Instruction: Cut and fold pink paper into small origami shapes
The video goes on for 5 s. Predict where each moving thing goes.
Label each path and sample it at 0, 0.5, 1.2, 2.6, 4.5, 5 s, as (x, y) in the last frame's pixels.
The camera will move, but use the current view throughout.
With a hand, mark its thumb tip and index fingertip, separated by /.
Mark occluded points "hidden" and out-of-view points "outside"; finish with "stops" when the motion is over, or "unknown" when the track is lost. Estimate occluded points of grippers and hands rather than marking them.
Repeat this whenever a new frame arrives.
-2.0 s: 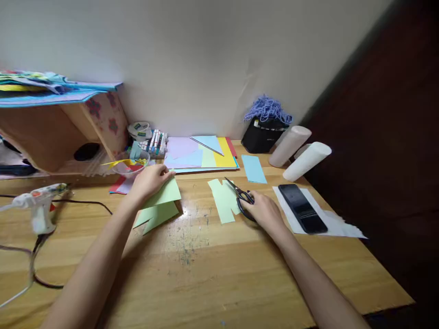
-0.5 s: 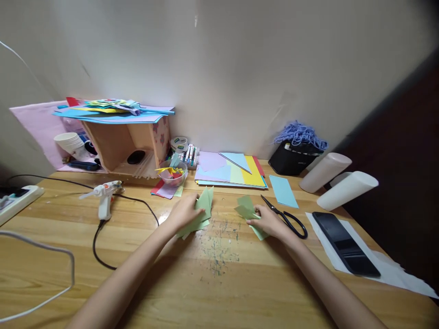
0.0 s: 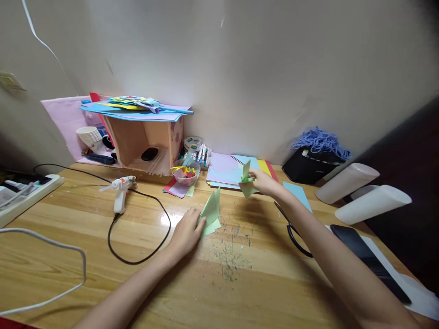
light green paper offcuts: (246, 180) (189, 165) (196, 165) (187, 167) hidden (205, 181)
left hand: (204, 219)/(205, 222) (205, 225)/(204, 218) stops
right hand: (241, 185)/(240, 181) (189, 172)/(189, 159) (200, 160)/(196, 150) (189, 170)/(186, 159) unknown

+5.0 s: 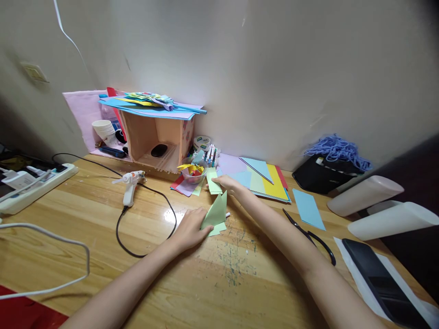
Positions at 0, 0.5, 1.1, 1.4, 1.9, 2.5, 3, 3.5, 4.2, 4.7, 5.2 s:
light green paper offcuts: (213, 181) (203, 184) (206, 182) stops
bunch of green paper triangles: (217, 213) (216, 213) (211, 202) (261, 225) (268, 221) (271, 230) (264, 230) (253, 221) (265, 227) (267, 228) (269, 228)
left hand: (212, 227)/(209, 223) (212, 227)/(209, 222) (218, 212)/(217, 208) (263, 240)/(256, 225) (256, 234)/(260, 215) (259, 235)/(264, 223) (251, 225)/(251, 229) (239, 219)/(243, 213) (248, 224)/(258, 212) (252, 226)/(262, 215) (259, 237)/(266, 219)
right hand: (209, 179)/(208, 184) (207, 171)/(204, 178) (256, 236)/(251, 235) (271, 235)/(268, 238) (278, 229)/(274, 234) (273, 236)/(275, 240) (275, 236)/(273, 241) (297, 232)/(295, 238) (280, 239)/(277, 246) (277, 237)/(276, 247) (275, 237)/(277, 250)

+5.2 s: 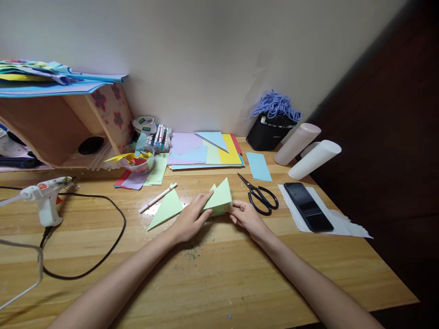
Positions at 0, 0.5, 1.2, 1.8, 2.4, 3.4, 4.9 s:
bunch of green paper triangles: (219, 198) (215, 198) (201, 186) (218, 195) (218, 196) (223, 198) (219, 204)
left hand: (210, 210)/(216, 191) (201, 200)/(210, 192) (189, 197)/(199, 187) (203, 208)/(211, 186) (214, 214)/(213, 187) (197, 214)/(198, 194) (210, 213)/(215, 194)
right hand: (224, 205)/(229, 215) (222, 209)/(227, 209) (240, 194)/(241, 196) (224, 202)/(224, 203) (225, 202)/(224, 202) (226, 203)/(226, 204) (227, 204)/(230, 200)

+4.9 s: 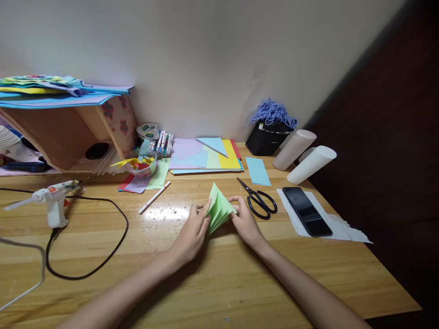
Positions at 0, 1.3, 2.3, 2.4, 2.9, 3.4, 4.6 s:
bunch of green paper triangles: (219, 207) (215, 209) (210, 206) (210, 207) (218, 158) (210, 143) (214, 141)
left hand: (209, 216)/(214, 198) (204, 223)/(213, 200) (204, 207)/(203, 215) (204, 208)/(205, 214) (185, 193)/(192, 195) (182, 194)/(189, 194) (186, 196)/(191, 198)
right hand: (226, 207)/(229, 204) (223, 208)/(225, 199) (229, 210)/(224, 200) (228, 216)/(225, 208) (227, 168)/(232, 164) (217, 145)/(219, 144) (210, 159)/(209, 161)

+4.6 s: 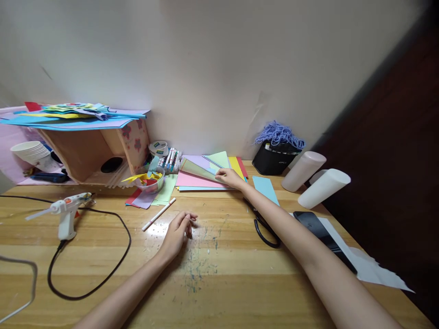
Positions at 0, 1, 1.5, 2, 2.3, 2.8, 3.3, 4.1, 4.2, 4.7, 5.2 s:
pink paper sheet: (195, 181) (202, 181) (205, 180) (211, 189) (224, 234) (223, 253) (243, 241) (228, 257) (228, 247) (227, 248) (221, 226)
left hand: (190, 214)/(196, 217) (193, 181)/(198, 184) (198, 176)/(200, 176) (204, 207)/(209, 211) (186, 265)/(199, 265) (185, 258)/(203, 252) (184, 234)/(200, 231) (188, 223)/(195, 219) (187, 215)/(194, 214) (219, 230)/(211, 216) (210, 217)/(206, 220)
right hand: (217, 177)/(216, 178) (215, 180)/(214, 180) (218, 176)/(217, 179) (221, 175)/(218, 176) (237, 189)/(231, 185) (263, 213)/(256, 213) (272, 226)/(266, 214) (255, 231)/(259, 236) (251, 228)/(256, 233) (250, 224)/(254, 230) (252, 209)/(256, 203)

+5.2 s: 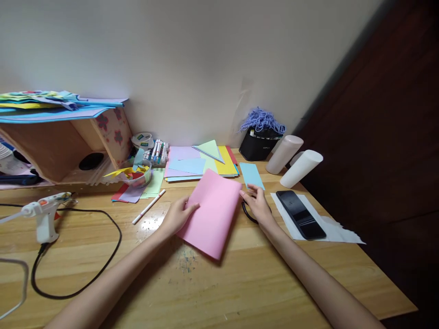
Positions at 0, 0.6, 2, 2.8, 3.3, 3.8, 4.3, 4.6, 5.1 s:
pink paper sheet: (211, 212) (210, 211) (205, 232) (205, 233) (205, 233) (203, 233) (204, 235) (205, 236) (206, 226)
left hand: (200, 204)/(197, 207) (195, 205)/(196, 217) (192, 203)/(196, 206) (190, 202)/(194, 210) (191, 202)/(193, 212) (191, 204)/(188, 216) stops
right hand: (239, 193)/(243, 187) (222, 208)/(220, 203) (218, 211)/(215, 207) (218, 210)/(214, 208) (221, 206)/(217, 204) (222, 204)/(221, 205) (224, 199)/(226, 201) (227, 194)/(228, 200) (221, 203)/(219, 205)

